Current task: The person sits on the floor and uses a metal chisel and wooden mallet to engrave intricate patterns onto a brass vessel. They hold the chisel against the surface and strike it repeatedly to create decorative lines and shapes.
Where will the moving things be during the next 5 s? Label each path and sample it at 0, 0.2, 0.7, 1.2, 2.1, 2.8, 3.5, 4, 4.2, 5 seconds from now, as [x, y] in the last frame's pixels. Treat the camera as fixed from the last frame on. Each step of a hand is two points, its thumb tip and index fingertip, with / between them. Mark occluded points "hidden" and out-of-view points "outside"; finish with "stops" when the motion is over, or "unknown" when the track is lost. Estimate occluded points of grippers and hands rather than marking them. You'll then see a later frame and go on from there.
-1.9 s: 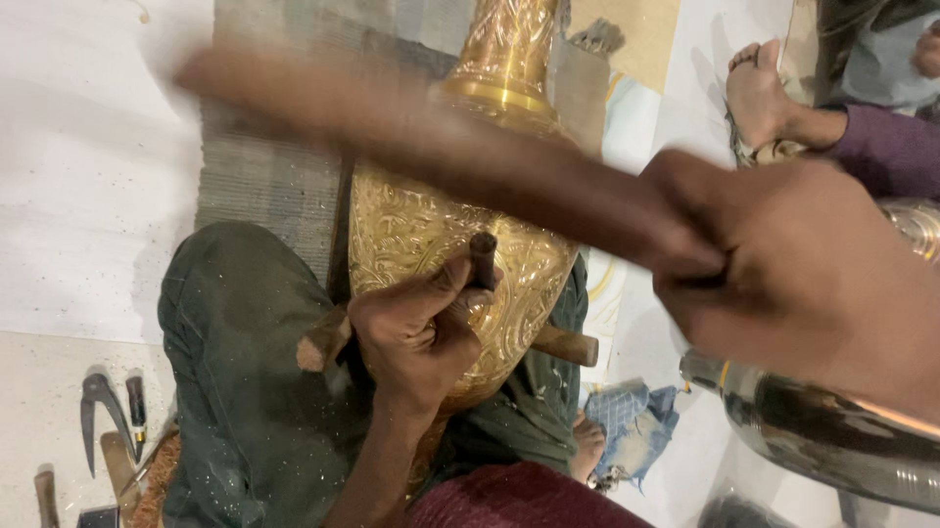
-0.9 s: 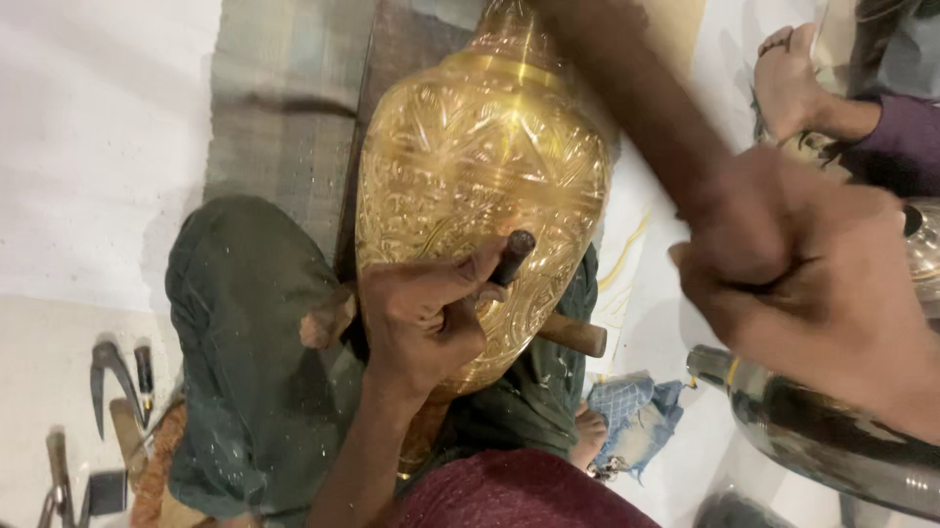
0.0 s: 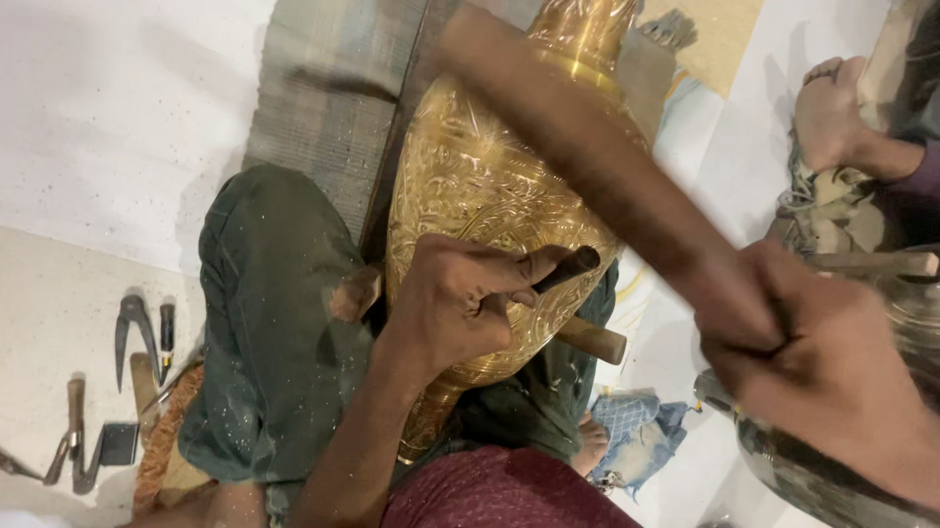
wooden mallet stick: [605, 176] [590, 215] [616, 196] [648, 204] [646, 235] [805, 264] [842, 323] [837, 375] [841, 381] [702, 348]
dark metal chisel: [562, 271] [560, 276] [578, 275] [581, 287] [585, 298] [592, 306] [606, 307] [610, 313] [603, 320] [593, 332]
left hand: [508, 291]/[559, 252] [515, 302]/[561, 254] [520, 302]/[547, 287] [538, 304]/[579, 281] [532, 307]/[580, 306] [548, 292]/[591, 301] [566, 299]/[576, 317] [541, 304]/[594, 309] [555, 313]/[585, 321] [558, 316]/[579, 334]
right hand: [724, 352]/[739, 326] [715, 361]/[732, 320] [704, 364]/[717, 324] [695, 356]/[715, 324] [682, 374]/[710, 352] [688, 367]/[702, 392] [684, 371]/[701, 396] [681, 378]/[693, 381] [671, 397]/[688, 390] [640, 420]/[661, 406]

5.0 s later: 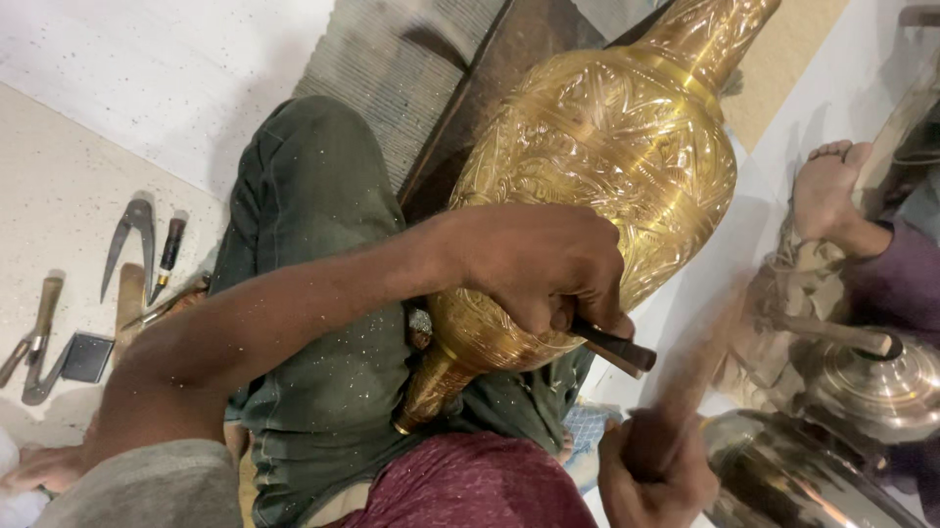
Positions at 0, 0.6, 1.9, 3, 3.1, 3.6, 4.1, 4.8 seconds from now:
wooden mallet stick: [687, 378] [643, 345] [758, 217] [784, 259] [698, 194] [730, 220] [718, 232] [682, 258]
dark metal chisel: [609, 343] [656, 207] [613, 237] [621, 245] [619, 248] [623, 261] [628, 270] [619, 274]
left hand: [577, 321]/[595, 343] [615, 229]/[638, 231] [568, 235]/[576, 254] [585, 251]/[624, 236] [575, 258]/[612, 247] [568, 266]/[608, 263] [572, 273]/[610, 278] [564, 270]/[589, 283]
right hand: [616, 435]/[638, 424] [535, 427]/[562, 411] [712, 342]/[734, 334] [707, 359]/[724, 345] [703, 351]/[723, 333] [684, 341]/[713, 347] [678, 376]/[702, 360] [668, 369]/[681, 368]

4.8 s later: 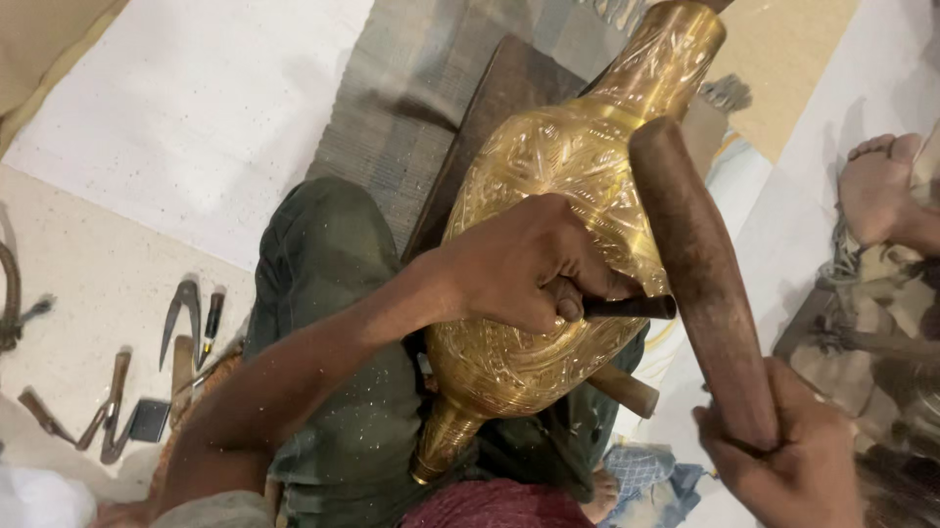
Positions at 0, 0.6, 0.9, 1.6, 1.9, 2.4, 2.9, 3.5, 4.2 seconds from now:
wooden mallet stick: [708, 282] [864, 418] [867, 472] [857, 468] [678, 383] [748, 251] [517, 200] [516, 253] [469, 199]
dark metal chisel: [626, 307] [624, 312] [629, 316] [622, 329] [606, 251] [478, 261] [493, 276] [514, 295] [498, 279]
left hand: [570, 307]/[596, 319] [564, 311]/[589, 323] [576, 318]/[605, 325] [577, 320]/[617, 339] [566, 263]/[613, 255] [501, 276]/[465, 227] [506, 287]/[502, 254] [490, 282]/[505, 278] [514, 292]/[497, 256]
right hand: [708, 403]/[722, 400] [736, 401]/[740, 431] [717, 430]/[740, 446] [669, 462]/[691, 445] [607, 479]/[633, 457] [627, 411]/[648, 393] [683, 294]/[676, 231] [697, 286]/[678, 253] [650, 258]/[641, 238]

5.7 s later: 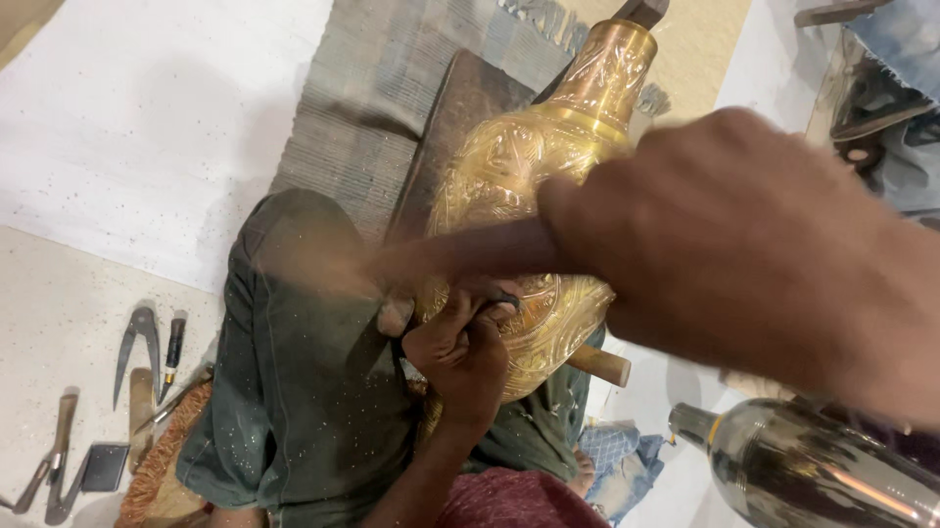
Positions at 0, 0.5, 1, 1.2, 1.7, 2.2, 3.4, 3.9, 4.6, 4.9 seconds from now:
wooden mallet stick: [455, 254] [443, 229] [445, 246] [356, 138] [415, 115] [410, 183] [640, 371] [632, 354] [616, 377] [600, 376]
dark metal chisel: [492, 293] [489, 289] [495, 291] [492, 292] [496, 294] [503, 297] [578, 191] [651, 237] [605, 298] [592, 311]
left hand: [480, 293]/[498, 289] [491, 295]/[496, 276] [493, 295]/[507, 281] [489, 297]/[487, 268] [492, 303]/[496, 269] [486, 311]/[500, 273] [567, 222]/[593, 174] [611, 236]/[654, 232] [589, 282]/[599, 301] [576, 291]/[588, 322]
right hand: [621, 271]/[604, 231] [635, 262]/[635, 244] [641, 286]/[637, 242] [605, 245]/[604, 205] [578, 218]/[592, 192] [605, 298]/[613, 246] [558, 441]/[576, 418] [525, 426]/[554, 394] [491, 421]/[517, 400] [511, 439]/[521, 396]

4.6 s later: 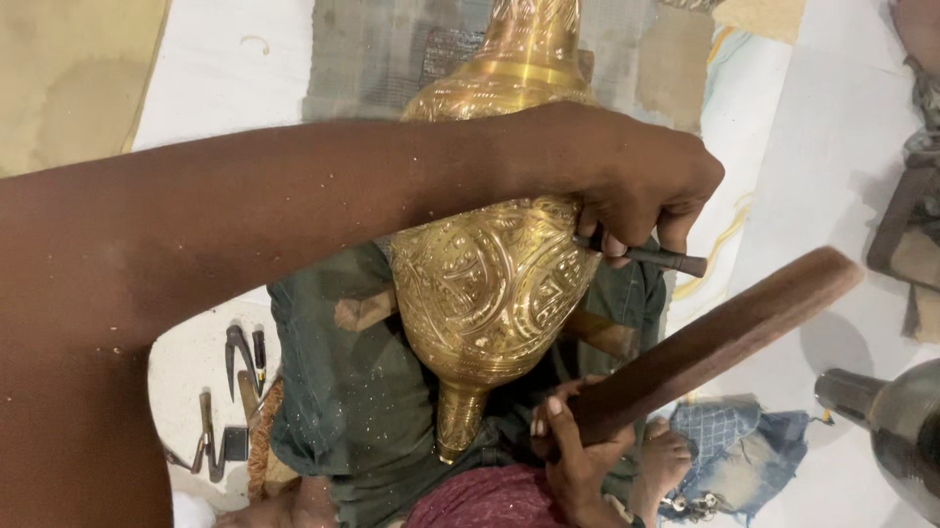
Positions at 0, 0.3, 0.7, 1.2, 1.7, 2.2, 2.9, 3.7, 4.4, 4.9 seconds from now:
wooden mallet stick: [702, 345] [681, 345] [745, 395] [694, 365] [648, 340] [665, 352] [727, 393] [686, 388] [673, 371] [618, 345]
dark metal chisel: [646, 255] [632, 273] [623, 278] [614, 283] [608, 282] [609, 278] [615, 274] [601, 279] stops
left hand: [622, 241]/[642, 260] [608, 253]/[631, 286] [598, 265]/[619, 290] [595, 271]/[588, 282] [586, 263]/[587, 276] [576, 269]/[609, 287] [573, 270]/[598, 279] [577, 276]/[586, 284] [571, 249]/[566, 258] [550, 249]/[556, 265]
right hand: [554, 400]/[584, 376] [575, 419]/[589, 373] [637, 446]/[616, 390] [595, 435]/[586, 389] [586, 425]/[574, 382] [603, 424]/[567, 383] [634, 456]/[600, 401] [580, 439]/[570, 395] [566, 429]/[561, 391] [570, 437]/[564, 396]

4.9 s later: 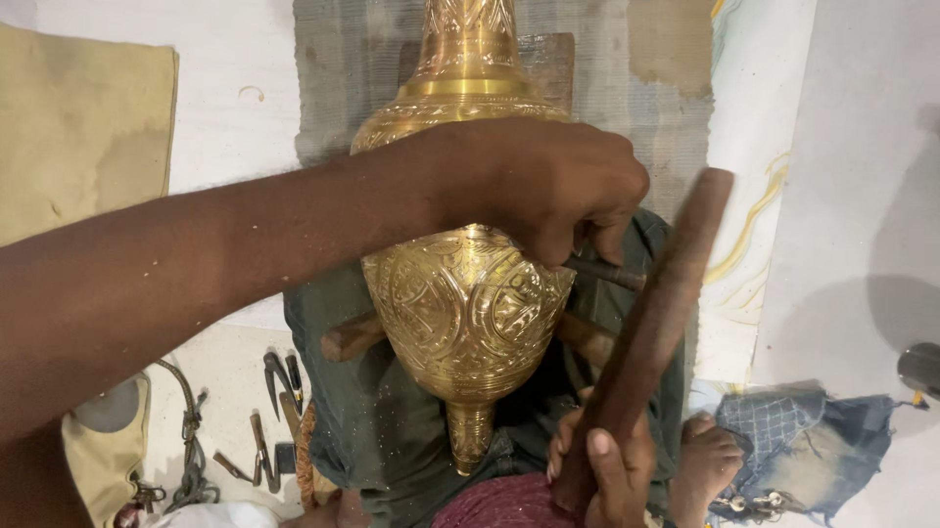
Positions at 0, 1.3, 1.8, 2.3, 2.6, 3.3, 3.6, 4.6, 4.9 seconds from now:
wooden mallet stick: [649, 337] [714, 364] [654, 333] [668, 338] [757, 367] [773, 410] [771, 405] [819, 350] [710, 270]
dark metal chisel: [602, 271] [599, 260] [595, 256] [599, 256] [594, 252] [595, 247] [589, 244] [607, 266] [604, 265]
left hand: [550, 249]/[557, 266] [576, 240]/[568, 253] [559, 233]/[548, 245] [568, 237]/[540, 241] [563, 233]/[549, 242] [549, 218]/[580, 241] [530, 209]/[577, 237] [546, 232]/[525, 234] [549, 223]/[529, 239]
right hand: [602, 439]/[596, 395] [606, 433]/[607, 388] [612, 424]/[585, 394] [621, 458]/[616, 415] [639, 449]/[644, 398] [646, 471]/[643, 418] [648, 462]/[643, 415] [652, 340]/[670, 333] [646, 303]/[661, 323]

